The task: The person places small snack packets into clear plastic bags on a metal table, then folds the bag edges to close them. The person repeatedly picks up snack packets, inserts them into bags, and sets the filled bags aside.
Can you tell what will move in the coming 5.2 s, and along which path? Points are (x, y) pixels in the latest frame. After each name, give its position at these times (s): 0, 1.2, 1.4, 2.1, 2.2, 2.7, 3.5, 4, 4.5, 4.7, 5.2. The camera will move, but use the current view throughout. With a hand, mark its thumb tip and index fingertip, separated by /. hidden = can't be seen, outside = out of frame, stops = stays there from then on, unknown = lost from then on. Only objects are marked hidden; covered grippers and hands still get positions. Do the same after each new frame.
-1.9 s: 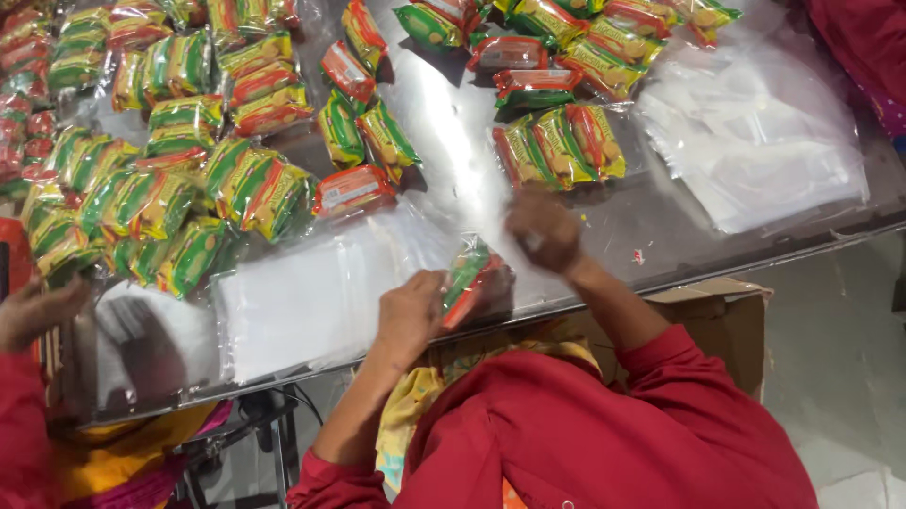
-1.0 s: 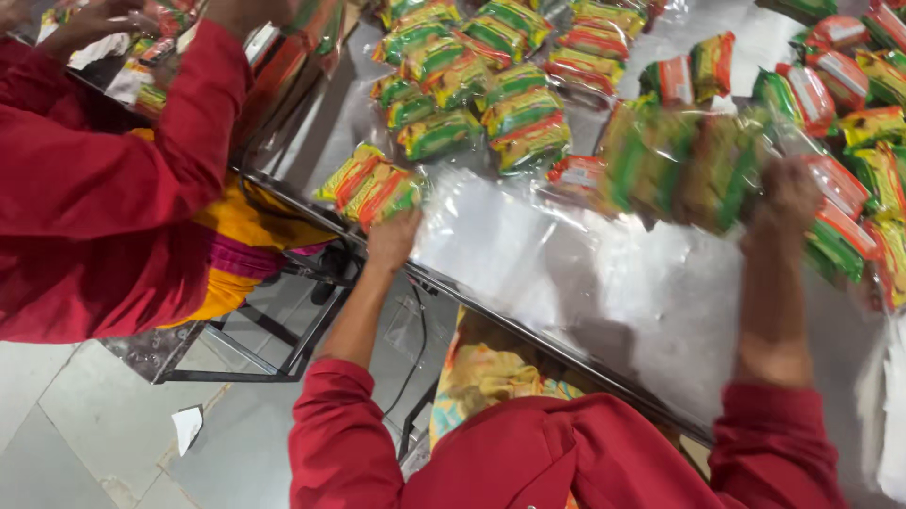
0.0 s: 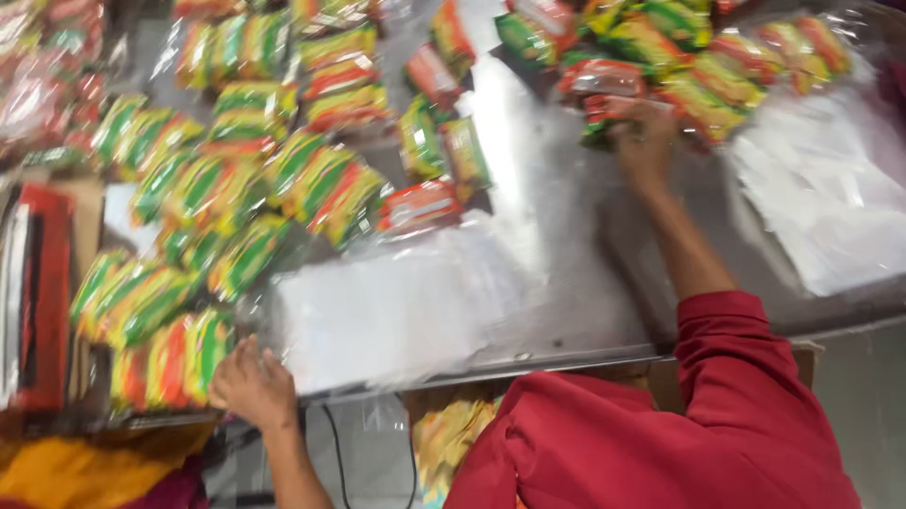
clear bag of yellow snack packets: (715, 88) (601, 100) (373, 99) (57, 336) (57, 336) hidden hidden hidden hidden hidden hidden
red and green snack packet: hidden (502, 157) (502, 157) (502, 157) (502, 157) (502, 157) (502, 157) (502, 157) (517, 183) (544, 196) (538, 173)
clear plastic bag: hidden hidden hidden hidden hidden (394, 294) (413, 293) (423, 289) (395, 300) (409, 297) (436, 276)
left hand: (267, 350)/(255, 338) (434, 330)/(423, 303) (443, 322)/(432, 301) (444, 317)/(431, 298) (444, 319)/(432, 300) (442, 315)/(433, 301) (454, 320)/(442, 324) (452, 357)/(458, 338) (400, 354)/(396, 344) (394, 357)/(388, 336) (431, 349)/(427, 316)
right hand: (620, 126)/(624, 119) (652, 64)/(675, 63) (439, 41)/(466, 49) (428, 242)/(424, 235) (519, 206)/(517, 203) (575, 241)/(573, 239) (449, 286)/(428, 269) (476, 286)/(476, 280) (513, 200)/(513, 157) (568, 197)/(557, 188) (528, 189)/(546, 151)

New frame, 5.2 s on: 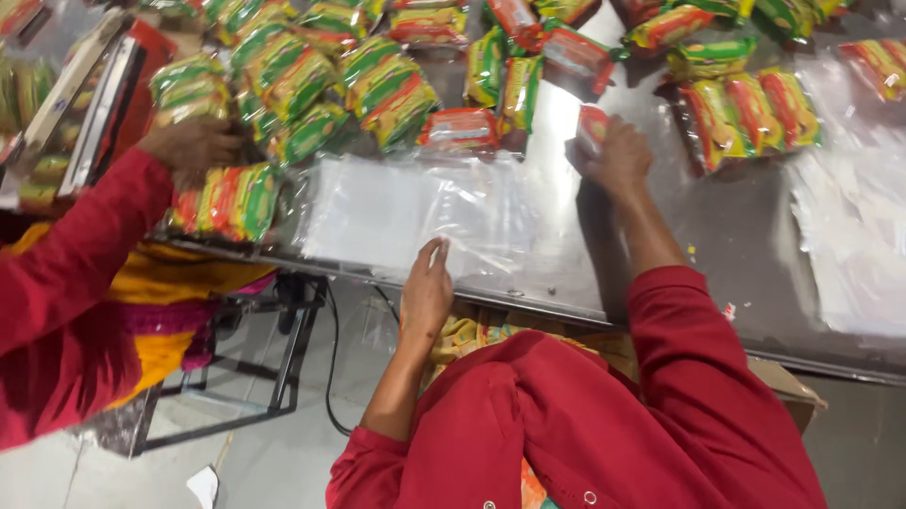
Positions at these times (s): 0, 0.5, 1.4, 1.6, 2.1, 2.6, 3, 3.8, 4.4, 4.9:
red and green snack packet: (592, 130) (498, 278) (400, 180) (390, 169) (355, 155) stops
yellow, green and red snack packet: (520, 93) (520, 93) (520, 93) (520, 93) (514, 90) (495, 146) (416, 203) (398, 188) stops
yellow, green and red snack packet: (483, 68) (483, 68) (483, 68) (483, 68) (483, 68) (483, 68) (483, 68) (484, 59) (465, 255) (466, 231)
clear plastic bag: (467, 215) (461, 209) (439, 212) (435, 203) (422, 215) (428, 210) (429, 208) (416, 199) (426, 203) (441, 210)
left hand: (440, 273)/(445, 242) (471, 270)/(466, 218) (465, 285)/(463, 246) (445, 273)/(442, 228) (409, 261)/(402, 228) (414, 247)/(394, 202) (453, 267)/(441, 225) (423, 255)/(411, 222) (435, 268)/(427, 227) (471, 289)/(474, 250)
right hand: (581, 154)/(610, 120) (496, 294)/(490, 245) (423, 194)/(407, 165) (416, 189)/(398, 155) (517, 149)/(514, 111) (523, 186)/(515, 133) (443, 233)/(429, 203) (460, 105)/(461, 72) (489, 271)/(472, 249) (464, 254)/(476, 237)

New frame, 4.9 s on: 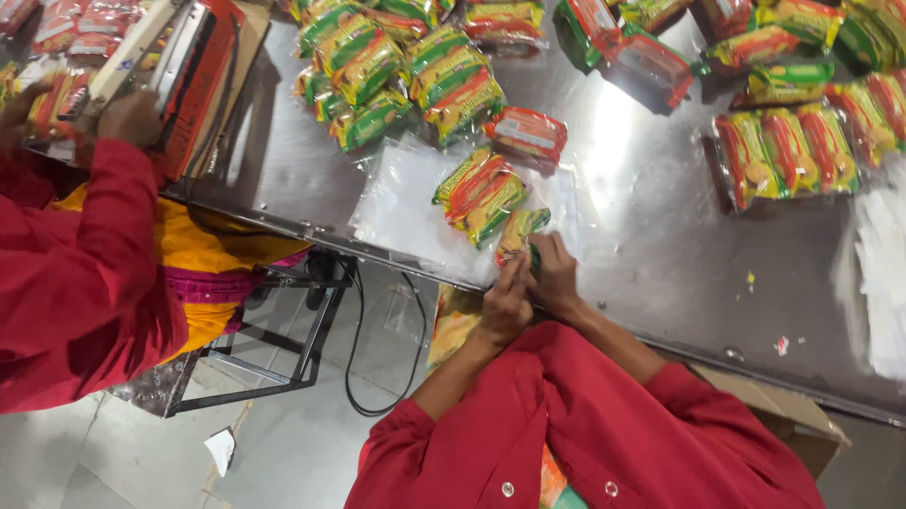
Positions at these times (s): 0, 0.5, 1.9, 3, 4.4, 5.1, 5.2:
yellow, green and red snack packet: (521, 233) (492, 217) hidden hidden hidden hidden hidden
clear plastic bag: (490, 208) (480, 197) (534, 222) (276, 158) (257, 162) stops
clear bag of yellow and red snack packets: (783, 156) (783, 156) (635, 199) (225, 66) (347, 43) hidden hidden
clear bag of yellow, red and green snack packets: (868, 116) (868, 116) (868, 116) (868, 116) (778, 140) (378, 55) (309, 71)
clear bag of yellow, red and green snack packets: hidden hidden (889, 96) (889, 96) (889, 96) (775, 103) (717, 86)
left hand: (515, 291)/(524, 253) (485, 266)/(497, 244) (480, 209)/(480, 202) (342, 185)/(343, 171) (632, 201)/(645, 160) (308, 107)/(308, 111) (259, 104)/(250, 96)
right hand: (511, 255)/(526, 239) (499, 273)/(499, 247) (704, 214)/(702, 217) (329, 160)/(337, 169) (651, 195)/(652, 191) (857, 66)/(864, 70) (793, 54)/(805, 56)

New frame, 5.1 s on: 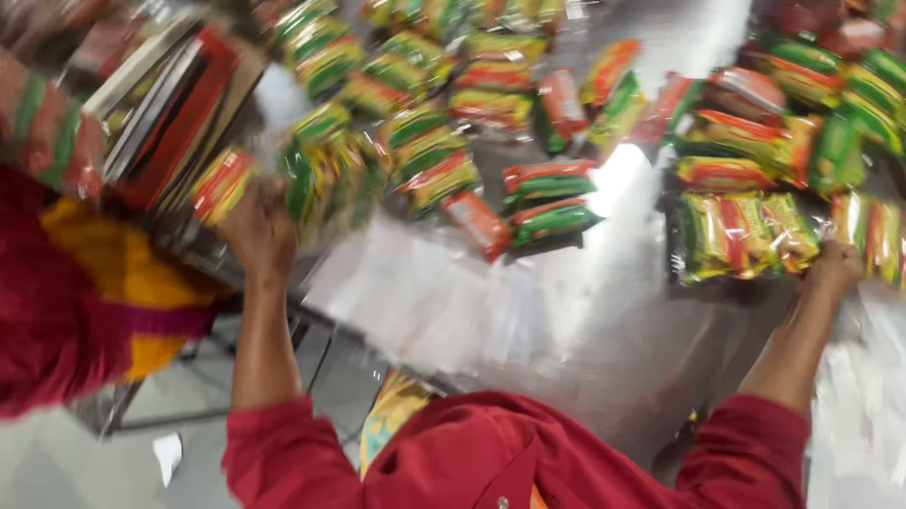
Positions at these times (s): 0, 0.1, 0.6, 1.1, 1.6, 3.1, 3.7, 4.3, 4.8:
clear bag of yellow, red and green snack packets: (328, 177) (261, 182) (212, 172) (233, 169) (233, 169) (233, 169) hidden hidden hidden
clear bag of yellow, red and green snack packets: (746, 236) (688, 214) (352, 84) (279, 101) stops
red snack packet with white label: (477, 225) (477, 225) (477, 225) (477, 225) (477, 225) (606, 350) (561, 350) (533, 351) (550, 361)
clear plastic bag: hidden hidden hidden (428, 298) (450, 305) (452, 301) (465, 315) (464, 328) (452, 318)
left hand: (276, 185)/(277, 187) (227, 177)/(220, 169) (306, 174)/(308, 170) (461, 309)/(456, 292) (482, 344)/(479, 315) (464, 334)/(451, 349) (523, 364)/(515, 357) (456, 365)/(465, 349) (411, 373)/(422, 358)
right hand: (833, 213)/(839, 219) (768, 194)/(779, 200) (380, 103)/(383, 97) (543, 264)/(539, 260) (601, 299)/(602, 295) (613, 372)/(625, 330) (565, 359)/(569, 314) (523, 340)/(513, 308) (562, 354)/(554, 315)

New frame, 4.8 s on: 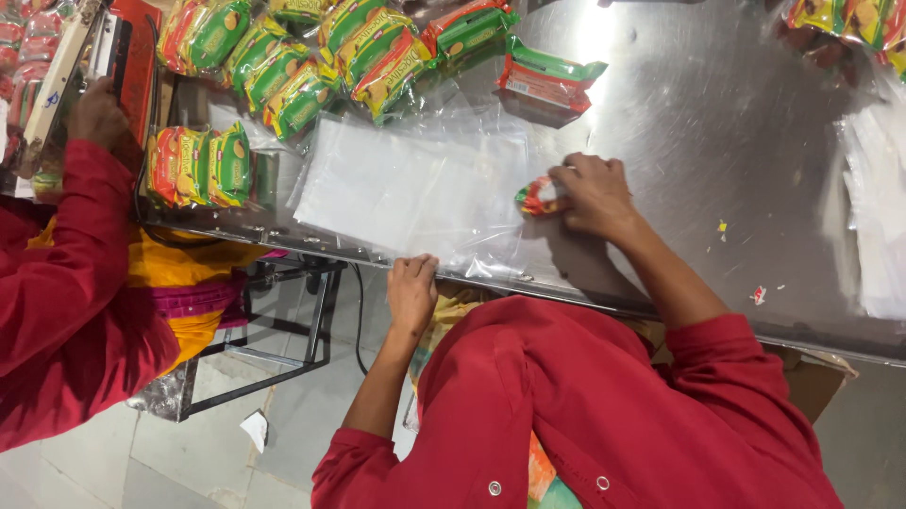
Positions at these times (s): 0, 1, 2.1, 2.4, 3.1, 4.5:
red snack packet with white label: (546, 195) (455, 289) (395, 168) (370, 160) stops
green and red snack packet: (548, 81) (548, 81) (548, 81) (548, 81) (548, 81) (452, 204)
clear plastic bag: (453, 212) (470, 178) (460, 190) (456, 186) (481, 133) (443, 150)
left hand: (430, 276)/(434, 258) (486, 268)/(466, 201) (492, 269)/(508, 240) (465, 265)/(475, 247) (557, 188)/(551, 141) (442, 224)/(425, 187)
right hand: (570, 212)/(552, 174) (485, 270)/(475, 231) (462, 167)/(426, 147) (460, 226)/(455, 216) (596, 22)/(601, 1) (472, 201)/(442, 173)

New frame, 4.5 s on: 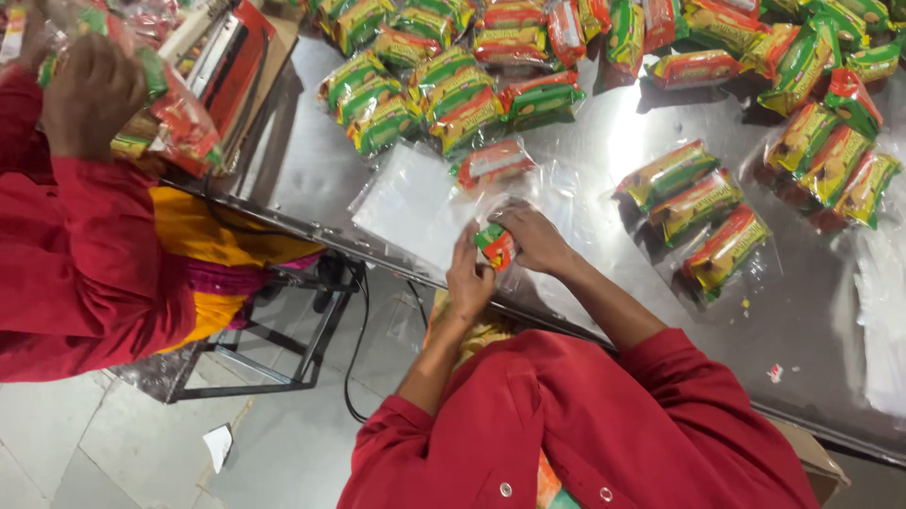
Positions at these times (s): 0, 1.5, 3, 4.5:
green and red snack packet: (494, 246) (498, 214) (511, 212) hidden
red, green and yellow snack packet: (539, 99) (539, 99) (539, 264) hidden
clear plastic bag: (498, 195) (491, 205) (511, 214) (576, 260)
left hand: (481, 261)/(475, 224) (500, 268)/(499, 230) (492, 270)/(494, 225) (533, 265)/(542, 246)
right hand: (512, 247)/(491, 216) (493, 260)/(477, 233) (560, 301)/(539, 251) (607, 245)/(608, 245)

